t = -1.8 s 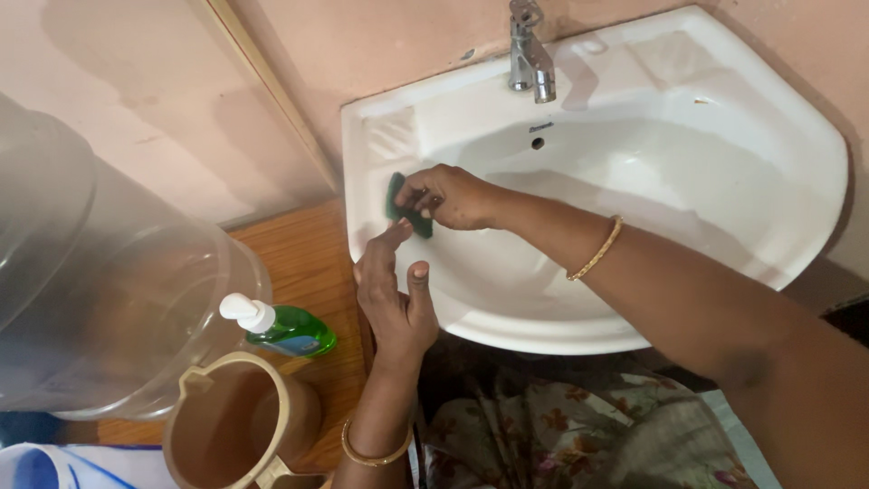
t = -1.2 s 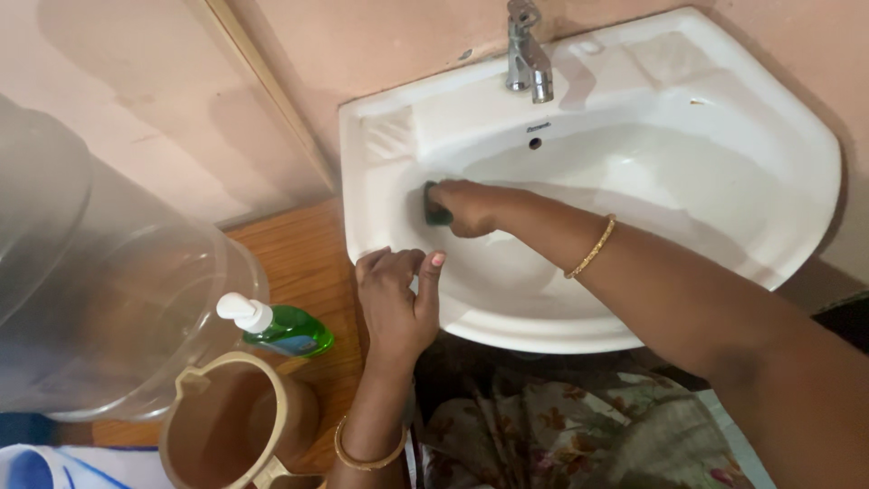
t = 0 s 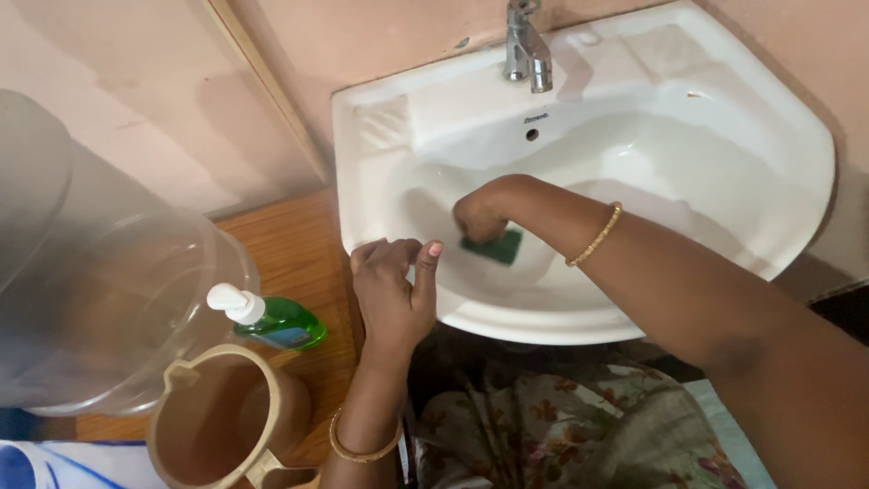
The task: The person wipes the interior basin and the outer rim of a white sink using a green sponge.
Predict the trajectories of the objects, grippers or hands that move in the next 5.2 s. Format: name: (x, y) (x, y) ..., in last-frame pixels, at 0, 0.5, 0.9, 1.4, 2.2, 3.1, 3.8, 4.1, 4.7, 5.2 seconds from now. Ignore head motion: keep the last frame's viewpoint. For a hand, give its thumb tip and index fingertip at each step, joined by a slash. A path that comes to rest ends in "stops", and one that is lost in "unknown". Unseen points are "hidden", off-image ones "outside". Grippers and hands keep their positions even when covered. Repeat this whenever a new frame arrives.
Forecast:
green scrub sponge: (494, 244) (457, 248) (482, 251) (476, 253) (434, 209) (429, 197) (454, 251) (442, 215) (434, 248) (468, 285)
right hand: (481, 237)/(479, 236) (465, 243)/(456, 242) (473, 240)/(471, 245) (474, 247)/(478, 247) (452, 225)/(451, 218) (442, 212)/(445, 206) (464, 246)/(462, 243) (460, 238)/(464, 230) (444, 255)/(444, 253) (466, 281)/(464, 280)

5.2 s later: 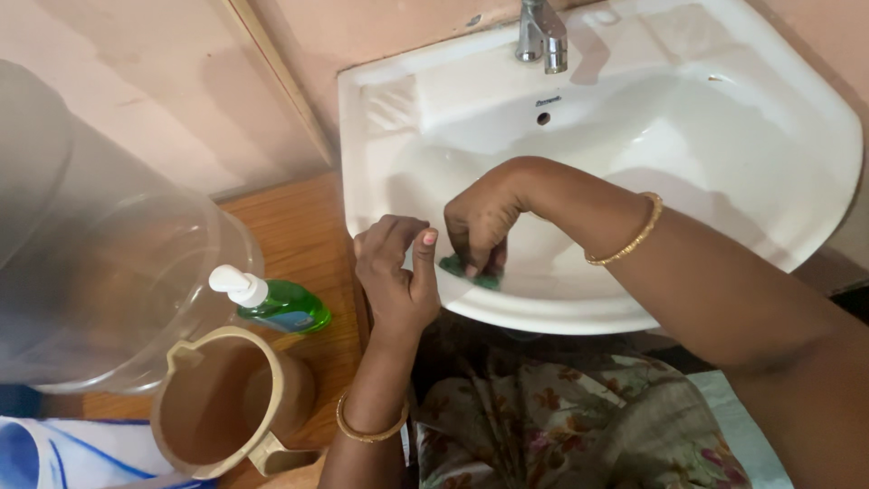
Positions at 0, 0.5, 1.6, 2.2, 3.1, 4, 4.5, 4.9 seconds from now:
green scrub sponge: (470, 273) (482, 246) (505, 250) (576, 238) (614, 266) (638, 230) (683, 226) (663, 213)
left hand: (431, 226)/(429, 230) (430, 227)/(427, 232) (427, 229)/(423, 238) (496, 268)/(467, 262) (606, 277)/(600, 255) (624, 250)/(621, 248) (667, 255)/(666, 252) (655, 252)/(657, 235)
right hand: (468, 269)/(467, 268) (483, 255)/(493, 244) (507, 268)/(513, 250) (565, 250)/(563, 229) (594, 115)/(592, 95) (588, 126)/(585, 104) (588, 120)/(585, 103) (591, 128)/(589, 117)

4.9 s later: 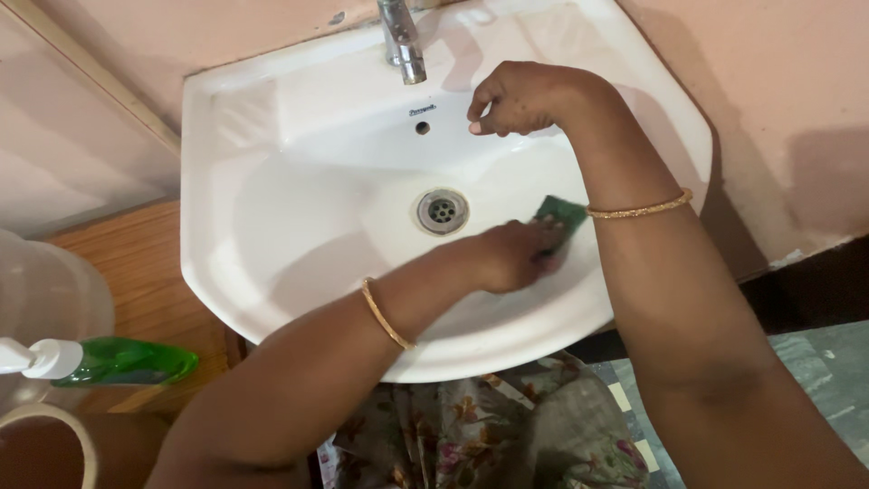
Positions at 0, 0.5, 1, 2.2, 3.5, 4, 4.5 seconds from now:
green scrub sponge: (558, 220) (571, 230) (461, 285) (508, 236) hidden (456, 177) (438, 184)
left hand: (550, 262)/(555, 241) (553, 252)/(569, 238) (483, 271)/(477, 258) (430, 193)/(425, 184) (427, 179)/(420, 172) (410, 165)/(415, 154) (407, 156)/(412, 150)
right hand: (476, 133)/(478, 119) (472, 127)/(471, 110) (471, 127)/(473, 106) (500, 187)/(489, 187) (496, 177)/(501, 171) (474, 202)/(470, 187) (449, 214)/(440, 201)

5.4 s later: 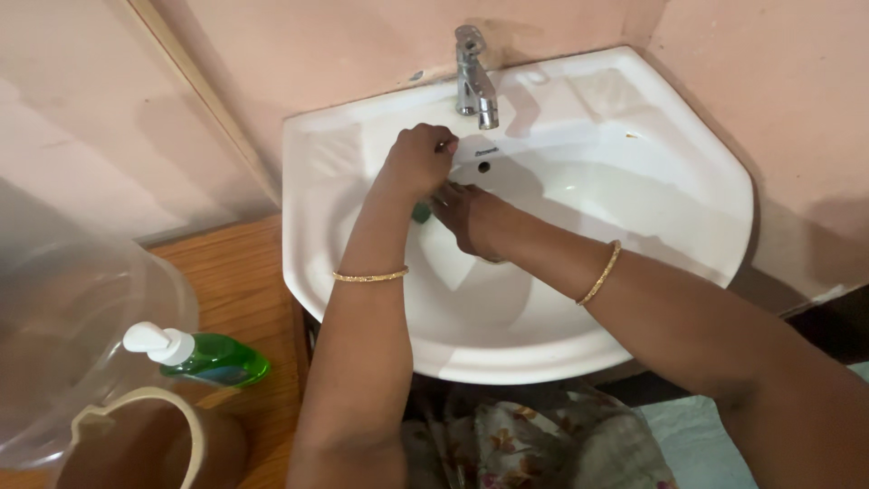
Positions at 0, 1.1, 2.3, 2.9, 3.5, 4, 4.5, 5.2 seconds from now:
green scrub sponge: (424, 211) (479, 191) (516, 149) (527, 155) (529, 173) (534, 178) (481, 167) (459, 182)
left hand: (450, 145)/(454, 144) (481, 199)/(473, 196) (510, 196)/(518, 163) (511, 216)/(522, 164) (500, 230)/(513, 180) (470, 185)/(453, 168) (474, 198)/(456, 183) (463, 197)/(448, 195)
right hand: (472, 235)/(434, 194) (495, 211)/(497, 185) (541, 156)/(535, 158) (549, 158)/(548, 159) (555, 168)/(559, 166) (538, 177)/(555, 179) (502, 171)/(500, 171) (475, 201)/(458, 194)

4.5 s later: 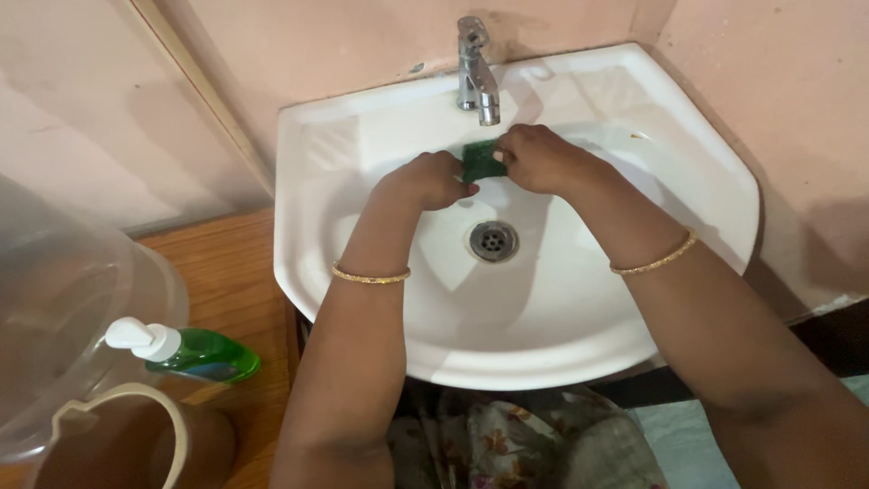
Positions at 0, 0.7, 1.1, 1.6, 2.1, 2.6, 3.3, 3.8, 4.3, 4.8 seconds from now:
green scrub sponge: (483, 160) (461, 175) (461, 170) (460, 162) (430, 187) (429, 194) (436, 159) (431, 204) (433, 163) (436, 199)
left hand: (475, 192)/(458, 176) (464, 191)/(449, 188) (459, 199)/(451, 198) (467, 188)/(454, 182) (434, 149)/(428, 146) (436, 131)/(422, 138) (435, 131)/(425, 131) stops
right hand: (505, 165)/(503, 165) (477, 195)/(459, 188) (482, 207)/(452, 189) (486, 191)/(462, 181) (456, 207)/(437, 184) (455, 201)/(441, 194) (463, 178)/(448, 169) (459, 206)/(439, 197) (464, 180)/(448, 170) (456, 194)/(438, 180)

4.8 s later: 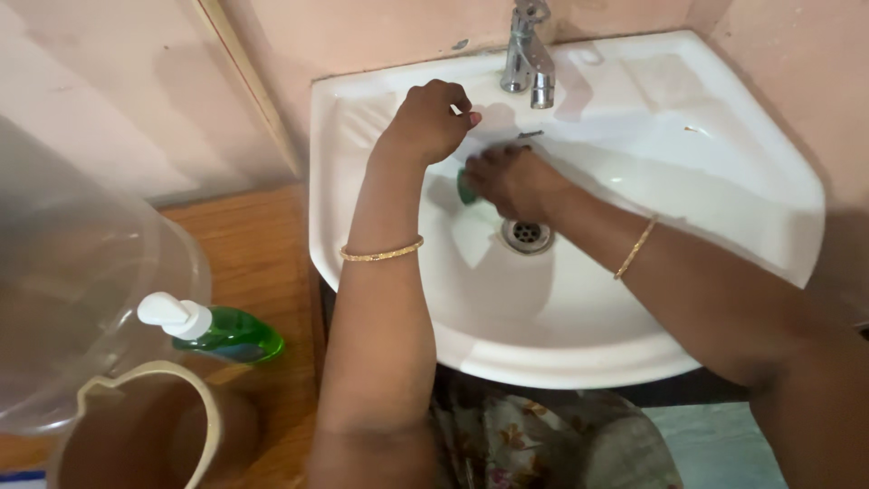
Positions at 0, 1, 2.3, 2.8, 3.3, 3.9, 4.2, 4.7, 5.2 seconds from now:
green scrub sponge: (468, 186) (464, 164) (508, 164) (549, 141) (538, 140) (575, 130) (571, 127) (549, 130) (522, 158)
left hand: (476, 115)/(465, 113) (480, 119)/(465, 120) (486, 144)/(471, 148) (502, 159)/(491, 146) stops
right hand: (490, 182)/(472, 167) (497, 167)/(484, 158) (534, 166)/(510, 153) (555, 157)/(562, 128) (553, 136)/(557, 117) (584, 132)/(584, 124) (583, 131)/(586, 120) (566, 137)/(563, 121) (534, 150)/(533, 141)

